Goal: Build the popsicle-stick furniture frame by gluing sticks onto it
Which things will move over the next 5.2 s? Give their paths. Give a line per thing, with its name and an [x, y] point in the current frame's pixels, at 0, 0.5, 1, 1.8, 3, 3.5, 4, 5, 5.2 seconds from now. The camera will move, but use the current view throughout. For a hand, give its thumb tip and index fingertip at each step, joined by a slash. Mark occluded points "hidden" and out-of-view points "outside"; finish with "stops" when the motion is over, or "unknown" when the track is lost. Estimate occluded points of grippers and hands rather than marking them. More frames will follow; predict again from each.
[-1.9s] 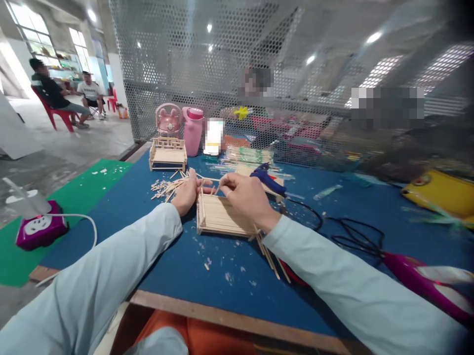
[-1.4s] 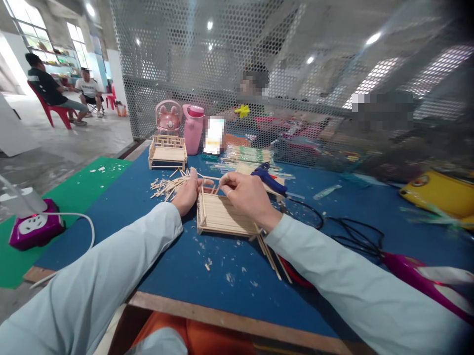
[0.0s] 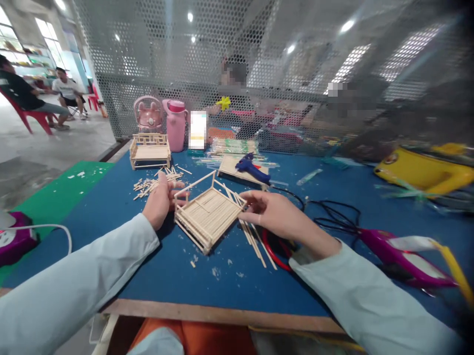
blue hot glue gun: [252, 169] [252, 169] [252, 169] [252, 169] [265, 150] [324, 216] [305, 213] [308, 215] [299, 217]
left hand: [162, 170]/[185, 185] [166, 172]/[185, 187] [168, 172]/[185, 188] [168, 172]/[186, 188] [168, 172]/[204, 191] [170, 170]/[200, 192] stops
right hand: [238, 212]/[238, 206] [246, 200]/[243, 210] [246, 207]/[245, 201] [246, 200]/[244, 210] [263, 156]/[260, 161] [316, 223]/[326, 256] [303, 225]/[317, 257] [300, 225]/[313, 253] [293, 228]/[291, 241]

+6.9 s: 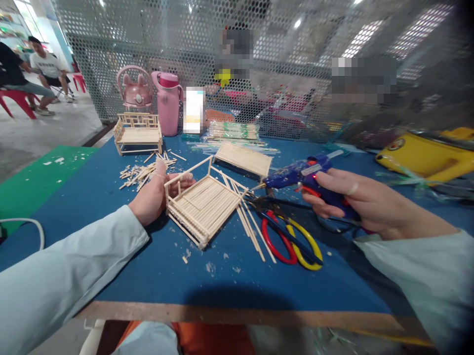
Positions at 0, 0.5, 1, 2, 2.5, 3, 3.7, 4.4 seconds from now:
wooden stick furniture frame with partial rails: [204, 204] [205, 204] [204, 204] [206, 205] [207, 202] [200, 203] [211, 197] [210, 200]
blue hot glue gun: [300, 175] [313, 174] [319, 189] [257, 156] [260, 159] stops
short wooden stick: [192, 204] [192, 204] [192, 204] [192, 204] [192, 204] [193, 200] [263, 155] [251, 201]
left hand: [162, 154]/[193, 178] [162, 154]/[193, 178] [162, 154]/[193, 179] [142, 156]/[164, 167] [185, 206]/[182, 200] [164, 156]/[178, 168] [183, 197]/[175, 187] [182, 195]/[175, 198]
right hand: [306, 172]/[312, 198] [310, 180]/[313, 193] [317, 201]/[318, 208] [271, 164]/[262, 152] [253, 199]/[248, 195] [195, 201]/[200, 208] [269, 155]/[260, 142] [254, 205]/[247, 209]

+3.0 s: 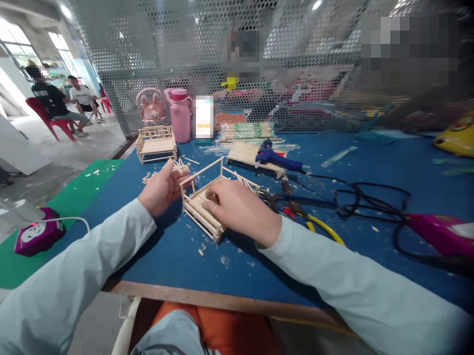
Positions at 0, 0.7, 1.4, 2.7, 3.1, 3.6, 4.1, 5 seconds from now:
wooden stick furniture frame with partial rails: [213, 202] [223, 196] [222, 199] [195, 215] [195, 211] stops
short wooden stick: [207, 200] [268, 153] [258, 196] [243, 198] [233, 226] [221, 225] [219, 221] [219, 220]
left hand: [179, 162]/[192, 172] [198, 197]/[191, 189] [196, 196]/[190, 198] [204, 245]/[204, 230] [208, 224]/[212, 221] [209, 226]/[210, 216] [206, 226]/[208, 222] [208, 224]/[211, 215]
right hand: [208, 200]/[214, 206] [273, 153]/[264, 142] [260, 199]/[255, 204] [254, 207]/[247, 205] [244, 234]/[233, 232] [234, 236]/[223, 235] [233, 230]/[226, 234] [236, 225]/[229, 226]

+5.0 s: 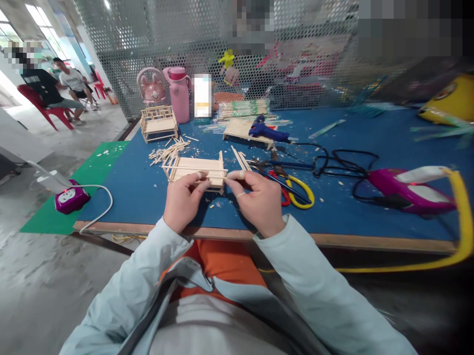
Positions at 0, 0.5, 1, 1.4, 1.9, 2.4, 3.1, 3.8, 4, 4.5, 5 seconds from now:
wooden stick furniture frame with partial rails: [198, 170] [198, 169] [198, 168] [198, 168] [197, 168] [198, 169] [198, 169] [196, 167] [197, 166] [198, 164] [199, 160]
short wooden stick: [217, 178] [217, 179] [218, 178] [218, 177] [217, 177] [218, 178] [218, 177] [225, 176] [232, 172] [223, 191] [216, 183]
left hand: [208, 181]/[210, 176] [208, 181]/[212, 176] [205, 180]/[214, 174] [206, 180]/[213, 174] [207, 180]/[210, 173] [204, 186]/[205, 178] [204, 186]/[205, 179] [203, 185]/[203, 175] [200, 184]/[199, 171] [182, 182]/[173, 170] [179, 169]/[178, 165]
right hand: [229, 179]/[224, 180] [229, 180]/[224, 181] [229, 179]/[224, 180] [229, 179]/[225, 180] [229, 179]/[224, 179] [230, 179]/[226, 181] [232, 177]/[227, 178] [232, 178]/[229, 178] [239, 179]/[238, 180] [235, 191]/[233, 198] [223, 180]/[228, 188]

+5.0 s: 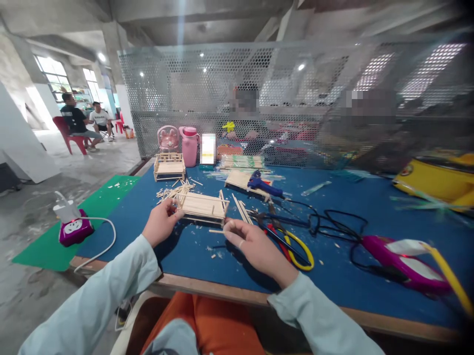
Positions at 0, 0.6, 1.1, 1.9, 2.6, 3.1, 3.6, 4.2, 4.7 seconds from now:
short wooden stick: [217, 232] [222, 204] [225, 203] [222, 201] [221, 202] [223, 229] [222, 240] [237, 260] [229, 244]
left hand: [183, 212]/[182, 208] [186, 216]/[184, 211] [187, 211]/[184, 205] [183, 210]/[178, 204] [183, 212]/[180, 206] [178, 222]/[171, 209] [223, 243]/[226, 251] [233, 255]/[236, 266] [230, 239]/[232, 249]
right hand: [224, 230]/[228, 238] [228, 215]/[229, 217] [229, 212]/[227, 213] [231, 203]/[228, 206] [230, 203]/[227, 206] [235, 230]/[234, 234] [250, 238]/[253, 231] [296, 249]/[293, 257] [248, 240]/[234, 221]

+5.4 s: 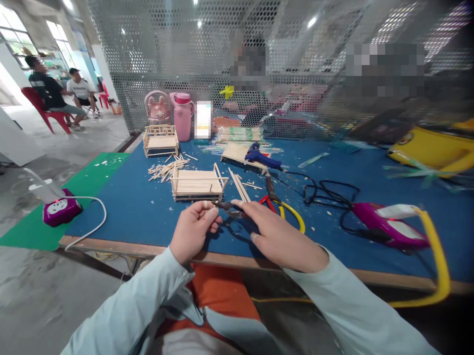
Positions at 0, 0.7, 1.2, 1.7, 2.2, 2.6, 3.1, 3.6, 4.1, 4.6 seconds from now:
short wooden stick: [216, 207] [215, 207] [220, 207] [216, 207] [211, 205] [224, 216] [219, 208] [257, 222] [271, 213] [264, 209]
dark blue-handled cutting pliers: [236, 212] [235, 212] [234, 217] [252, 210] [254, 197] [260, 202] [260, 202] [272, 216] [268, 226] [280, 228]
red and yellow-handled scissors: [278, 205] [278, 205] [278, 205] [278, 205] [278, 205] [278, 205] [274, 206] [296, 210] [321, 228] [322, 226]
left hand: [225, 207]/[217, 212] [225, 209]/[220, 214] [221, 206]/[216, 227] [219, 204]/[216, 224] [213, 209]/[216, 204] [221, 217]/[221, 222] [218, 212]/[219, 209] [255, 226]/[261, 229] [268, 214]/[272, 221] [265, 209]/[266, 217]
right hand: [257, 230]/[230, 203] [257, 230]/[232, 204] [254, 226]/[231, 204] [263, 225]/[237, 207] [248, 205]/[253, 188] [246, 206]/[240, 202] [273, 209]/[274, 193] [302, 213]/[297, 198] [328, 236]/[315, 215] [304, 233]/[306, 214]

